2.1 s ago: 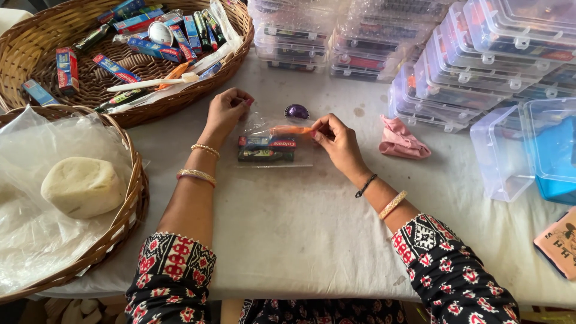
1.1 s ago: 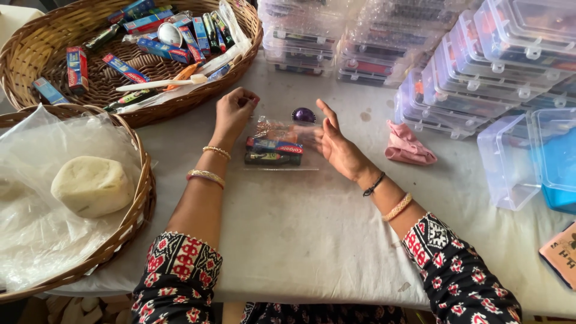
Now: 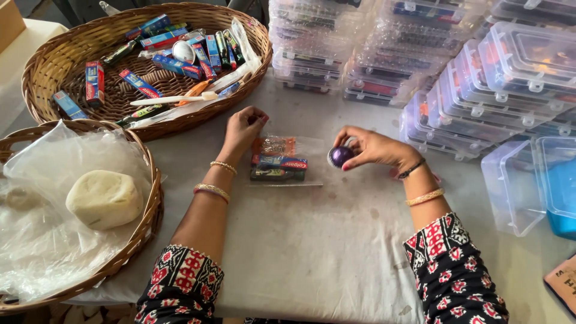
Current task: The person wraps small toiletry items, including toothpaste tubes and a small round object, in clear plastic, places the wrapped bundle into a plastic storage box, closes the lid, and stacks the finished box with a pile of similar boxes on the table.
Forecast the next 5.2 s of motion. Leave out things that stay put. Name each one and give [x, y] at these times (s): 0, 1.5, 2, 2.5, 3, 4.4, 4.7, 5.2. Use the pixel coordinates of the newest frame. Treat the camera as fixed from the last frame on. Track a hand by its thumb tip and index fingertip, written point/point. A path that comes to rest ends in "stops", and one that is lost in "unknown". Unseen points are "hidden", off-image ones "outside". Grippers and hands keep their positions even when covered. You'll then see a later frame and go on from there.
clear plastic bag of toothpaste packs: [283, 162] [279, 162] [278, 163] [276, 163] [276, 165] [336, 137] stops
small orange packet: [275, 145] [262, 147] hidden hidden hidden [324, 124] stops
small round purple object: [340, 157] [287, 146] [287, 146] [286, 147] [286, 144] [350, 125] stops
clear plastic box with hinged lid: [536, 183] [536, 183] [536, 183] [536, 183] [536, 183] [536, 183] [536, 183] [367, 177]
left hand: [266, 119]/[264, 118] [266, 119]/[263, 118] [276, 130]/[272, 123] [289, 149]/[286, 130] [293, 150]/[293, 131] [288, 145]/[283, 123] [291, 145]/[288, 124] [319, 151]/[330, 137]
right hand: [341, 166]/[336, 144] [301, 146]/[304, 133] [298, 148]/[302, 138] [301, 145]/[305, 142] [305, 140]/[305, 134] [445, 153]/[462, 132] [475, 207]/[504, 184] [395, 237]/[376, 218]

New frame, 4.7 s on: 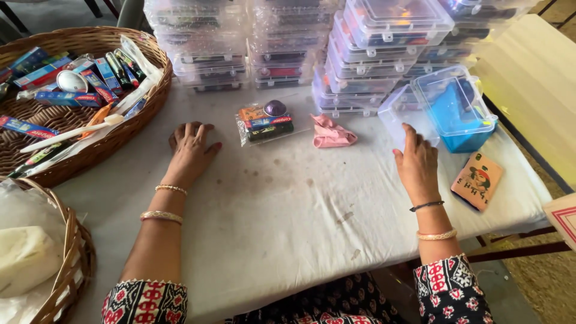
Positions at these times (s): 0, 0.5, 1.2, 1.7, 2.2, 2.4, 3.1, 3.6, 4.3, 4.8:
clear plastic bag of toothpaste packs: [266, 124] [266, 124] [266, 124] [266, 124] [266, 124] [266, 124] [266, 124] [266, 124] [265, 132] [285, 107]
small orange packet: [251, 113] [251, 113] [251, 113] [251, 113] [251, 113] [251, 113] [251, 113] [251, 113] [251, 120] [269, 96]
small round purple object: [275, 108] [275, 108] [275, 108] [275, 108] [275, 108] [275, 108] [275, 108] [275, 108] [274, 118] [288, 90]
clear plastic box with hinged lid: [434, 110] [288, 151] [230, 146] [243, 158] [233, 146] [229, 148] [237, 133] [236, 142] [220, 141] [225, 141]
pink cloth: [331, 134] [331, 134] [320, 146] [206, 136] [230, 158] [252, 174] [313, 136] [367, 157] stops
left hand: [220, 146]/[212, 127] [239, 141]/[246, 126] [192, 123]/[201, 114] [204, 124]/[202, 104] [185, 118]/[184, 104] [176, 118]/[178, 108] [178, 117]/[178, 108] [199, 141]/[193, 135] [182, 134]/[179, 133] [184, 129]/[178, 124]
right hand: [393, 151]/[407, 124] [327, 197]/[306, 186] [318, 145]/[316, 139] [221, 154]/[208, 139] [249, 161]/[239, 161] [268, 172]/[254, 172] [309, 134]/[313, 140] [286, 119]/[291, 101] [285, 119]/[293, 106] [297, 92]/[295, 74]

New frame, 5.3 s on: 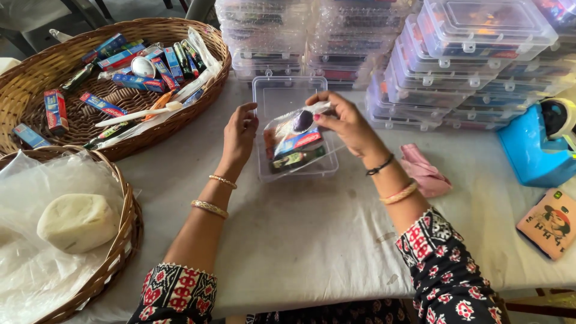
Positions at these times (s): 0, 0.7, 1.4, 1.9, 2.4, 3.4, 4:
clear plastic bag of toothpaste packs: [295, 141] [298, 155] stops
small orange packet: [275, 135] [276, 141] [278, 146] [279, 149] hidden hidden [278, 145]
small round purple object: [302, 121] [300, 137] [301, 143] [300, 144] [305, 143] hidden [305, 142]
left hand: [257, 120]/[255, 105] [295, 162]/[289, 129] [280, 164]/[283, 138] [278, 169]/[279, 143] [275, 170]/[275, 149] [270, 169]/[270, 154] [263, 116]/[244, 96]
right hand: [316, 119]/[310, 103] [315, 139]/[314, 129] [309, 159]/[294, 136] [320, 165]/[291, 134] [321, 170]/[296, 145] [320, 151]/[300, 132] [323, 158]/[322, 149]

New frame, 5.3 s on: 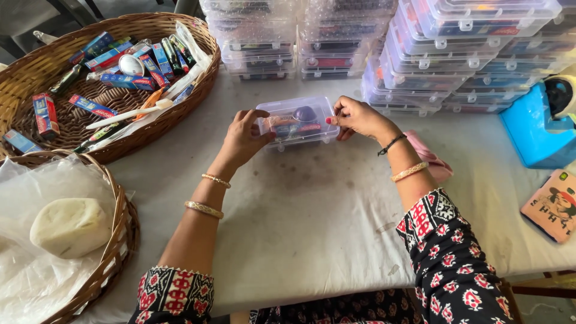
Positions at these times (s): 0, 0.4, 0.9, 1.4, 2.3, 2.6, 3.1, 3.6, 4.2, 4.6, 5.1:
clear plastic bag of toothpaste packs: [294, 125] [295, 125] [295, 125] [295, 126] [295, 125] [297, 125] [295, 114] [294, 109] [292, 102] [296, 100] [313, 107]
small orange packet: [281, 120] [281, 120] [283, 120] [284, 120] [284, 119] [284, 120] [278, 107] [276, 105] [273, 96] [278, 95] [294, 100]
small round purple object: [304, 114] [305, 114] [306, 115] [306, 115] [306, 114] [307, 115] [304, 102] [303, 96] [303, 94] [306, 90] [329, 94]
clear plastic box with hinged lid: [296, 122] [297, 122] [297, 123] [295, 123] [296, 122] [298, 123] [296, 110] [295, 104] [294, 100] [298, 96] [316, 101]
left hand: [275, 136]/[267, 112] [278, 138]/[268, 112] [282, 156]/[276, 114] [281, 152]/[276, 115] [282, 151]/[275, 117] [281, 147]/[276, 117] [275, 132]/[269, 98] [273, 126]/[265, 94] [273, 133]/[287, 105] [273, 126]/[279, 100] [286, 133]/[290, 109]
right hand: [327, 119]/[335, 117] [332, 126]/[331, 105] [332, 141]/[331, 121] [333, 137]/[336, 128] [327, 142]/[329, 128] [329, 122]/[337, 111] [327, 109]/[332, 93] [327, 101]/[331, 80] [330, 95]/[332, 85] [350, 88]/[339, 88] [365, 141]/[361, 141]

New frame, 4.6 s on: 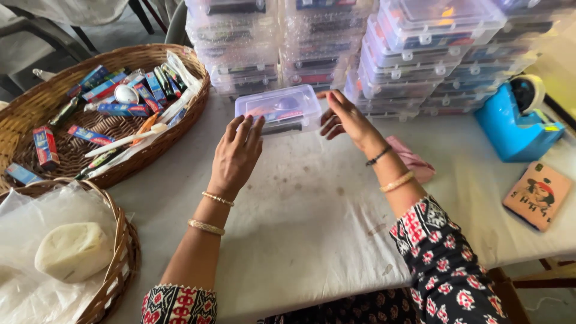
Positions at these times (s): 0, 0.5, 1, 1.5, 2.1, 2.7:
clear plastic bag of toothpaste packs: [278, 114] [294, 120] [367, 39] hidden hidden hidden
small orange packet: [261, 111] [275, 114] hidden hidden hidden hidden
small round purple object: [287, 104] [307, 107] hidden hidden hidden hidden
clear plastic box with hinged lid: [279, 111] [294, 114] [369, 34] outside outside outside
left hand: [259, 140]/[262, 116] [271, 146]/[272, 123] [325, 78]/[338, 42] [418, 25]/outside [452, 5]/outside [463, 2]/outside
right hand: [330, 99]/[320, 100] [350, 148]/[347, 148] [344, 151]/[344, 148] [340, 153]/[340, 145] stops

